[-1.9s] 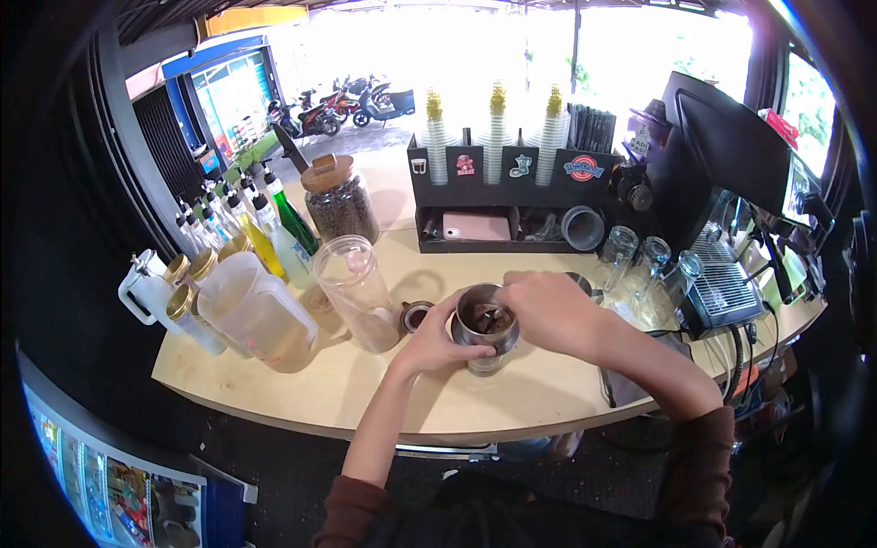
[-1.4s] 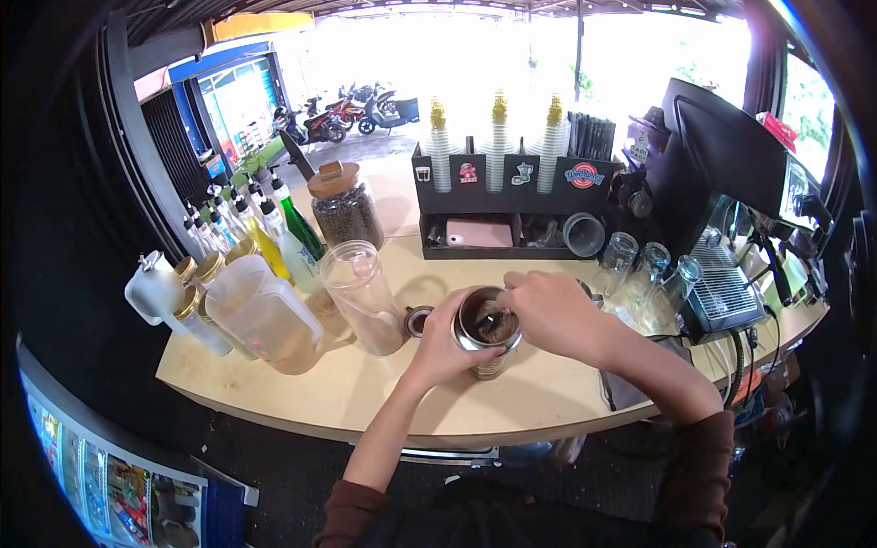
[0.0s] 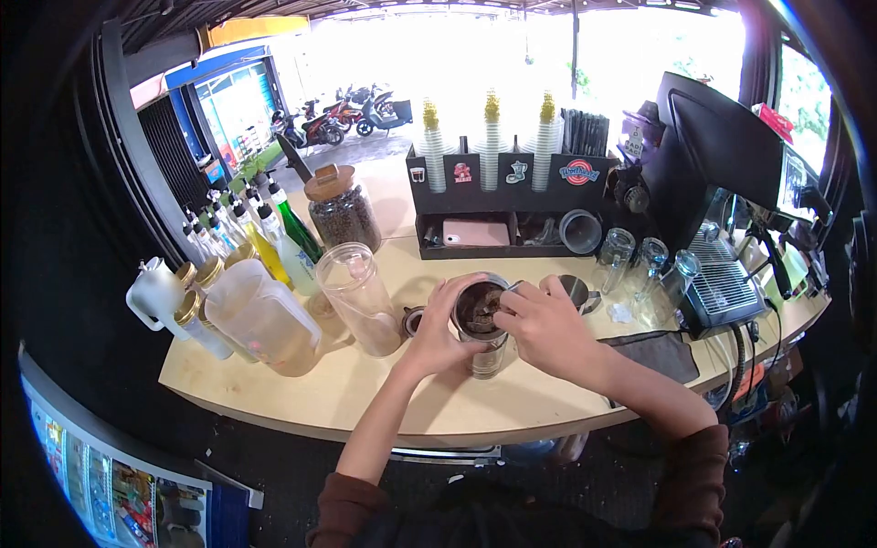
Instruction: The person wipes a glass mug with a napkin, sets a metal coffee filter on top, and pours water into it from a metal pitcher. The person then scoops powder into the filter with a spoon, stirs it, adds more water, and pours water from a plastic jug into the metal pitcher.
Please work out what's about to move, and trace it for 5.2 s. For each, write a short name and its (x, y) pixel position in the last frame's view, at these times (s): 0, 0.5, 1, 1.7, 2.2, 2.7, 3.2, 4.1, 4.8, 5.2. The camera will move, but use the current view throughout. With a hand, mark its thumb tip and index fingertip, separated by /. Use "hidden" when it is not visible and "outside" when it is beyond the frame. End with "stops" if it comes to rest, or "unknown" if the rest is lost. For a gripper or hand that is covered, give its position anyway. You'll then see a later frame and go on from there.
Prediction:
right hand: (516, 326)/(510, 319) (512, 330)/(507, 322) (520, 325)/(510, 308) (523, 335)/(516, 320) (519, 328)/(510, 309) (519, 338)/(510, 318) (521, 342)/(514, 330) (515, 342)/(502, 320) (523, 347)/(509, 325) (523, 342)/(507, 318)

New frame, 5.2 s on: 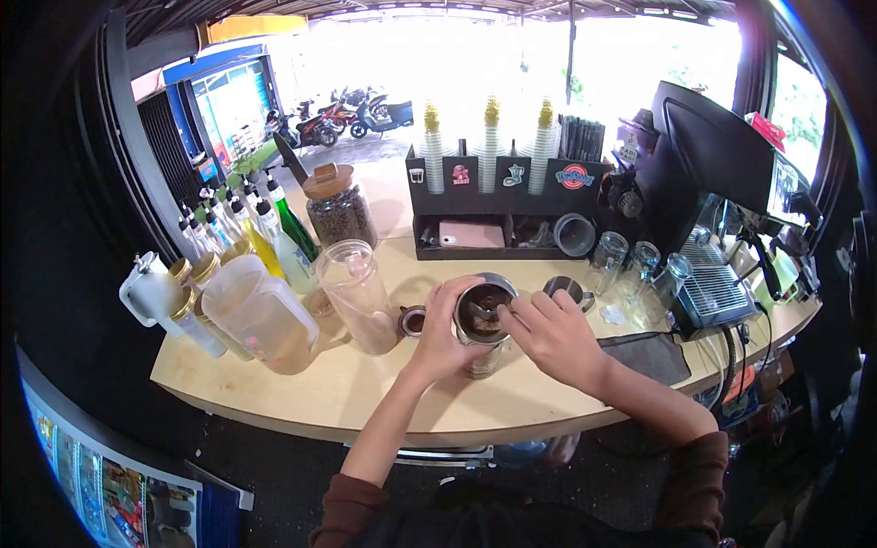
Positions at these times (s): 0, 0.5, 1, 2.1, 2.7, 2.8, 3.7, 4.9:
metal spoon: (492, 314) (497, 302) (496, 303) (492, 311) (494, 306) (491, 308) (497, 311) (446, 287)
left hand: (493, 345)/(479, 283) (498, 330)/(468, 283) (504, 323)/(471, 283) (498, 335)/(471, 281) (500, 338)/(474, 281) (498, 337)/(471, 279) (496, 340)/(467, 290) (461, 290)/(453, 291)
right hand: (522, 337)/(507, 314) (528, 335)/(517, 301) (528, 338)/(516, 306) (523, 341)/(505, 308) (521, 331)/(508, 303) (521, 332)/(505, 305) (522, 309)/(519, 302) (586, 302)/(584, 304)

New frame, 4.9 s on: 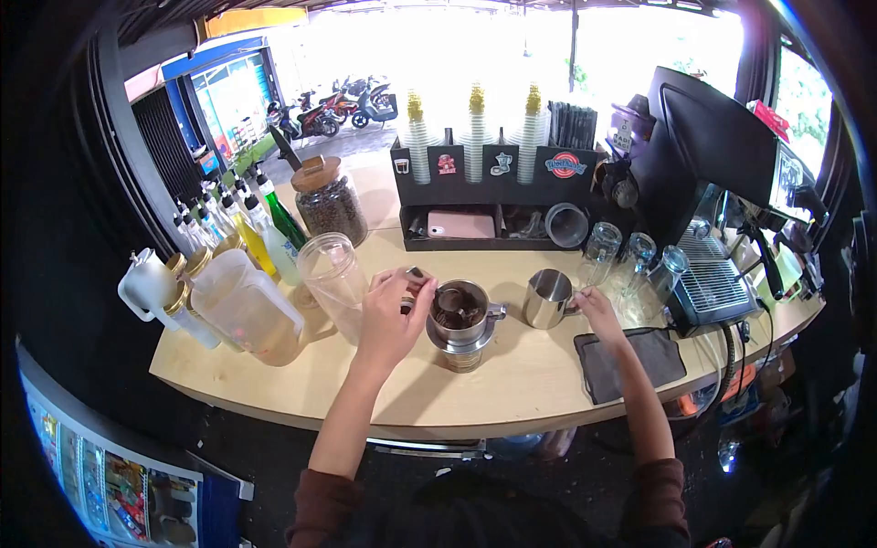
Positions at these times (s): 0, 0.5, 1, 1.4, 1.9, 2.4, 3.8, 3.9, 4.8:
metal spoon: (418, 281) (426, 294) (419, 290) (417, 290) (417, 291) (416, 290) (399, 289) (403, 289) (437, 320)
stainless steel pitcher: (547, 299) (542, 297) (512, 257) (481, 246) (469, 250) (476, 253) (475, 250) (480, 250) (536, 304)
left hand: (433, 284)/(425, 284) (410, 286)/(408, 287) (399, 284)/(398, 281) (400, 284)/(399, 281) (399, 284)/(399, 281) (397, 284)/(398, 280) (378, 286)/(378, 280) (383, 287)/(382, 281) (428, 325)/(429, 317)
right hand: (576, 295)/(574, 298) (570, 291)/(576, 291) (533, 246)/(547, 241) (494, 234)/(510, 223) (481, 239)/(491, 226) (487, 244)/(496, 229) (485, 249)/(492, 231) (491, 250)/(498, 233) (569, 268)/(581, 273)

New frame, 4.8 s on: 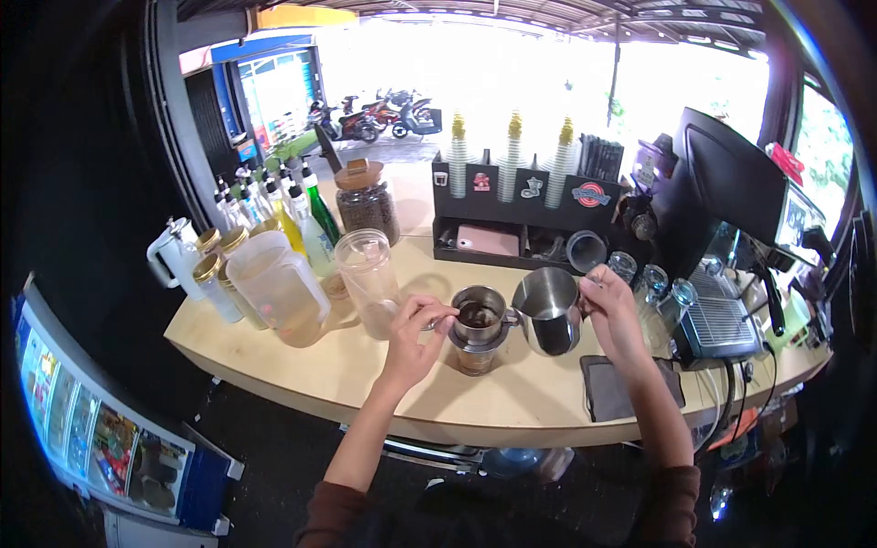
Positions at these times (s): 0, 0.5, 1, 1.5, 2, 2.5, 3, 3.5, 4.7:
stainless steel pitcher: (548, 311) (491, 349) (341, 373) (316, 351) (314, 348) (313, 345) (309, 326) (318, 322) (350, 333)
translucent plastic jug: (279, 289) (279, 289) (275, 291) (251, 303) (250, 309) (259, 309) (270, 306) (278, 305) (293, 306)
left hand: (450, 320)/(452, 312) (352, 312)/(321, 288) (309, 276)/(310, 272) (239, 320)/(251, 327) (194, 303)/(204, 319) (200, 290)/(200, 310) (210, 283)/(207, 302) (218, 278)/(212, 295) (242, 266)/(237, 277)
right hand: (580, 282)/(591, 288) (536, 319)/(544, 327) (374, 353)/(383, 356) (341, 334)/(349, 341) (336, 329)/(345, 337) (335, 328)/(346, 332) (329, 308)/(342, 317) (338, 305)/(352, 315) (375, 319)/(385, 327)

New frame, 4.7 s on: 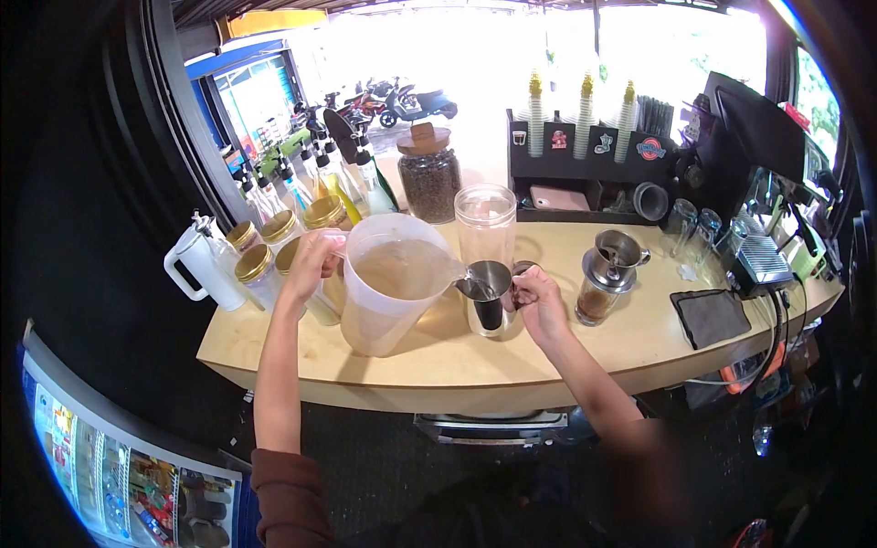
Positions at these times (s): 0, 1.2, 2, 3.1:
stainless steel pitcher: (488, 297) (503, 302) (505, 307) (463, 297)
translucent plastic jug: (393, 284) (401, 283) (403, 284) (355, 290)
left hand: (338, 237)/(330, 253) (354, 232)/(350, 247) (359, 233)/(359, 247) (289, 260)/(295, 278)
right hand: (516, 276)/(530, 283) (531, 282)/(544, 287) (534, 289)/(546, 293) (497, 272)/(518, 286)

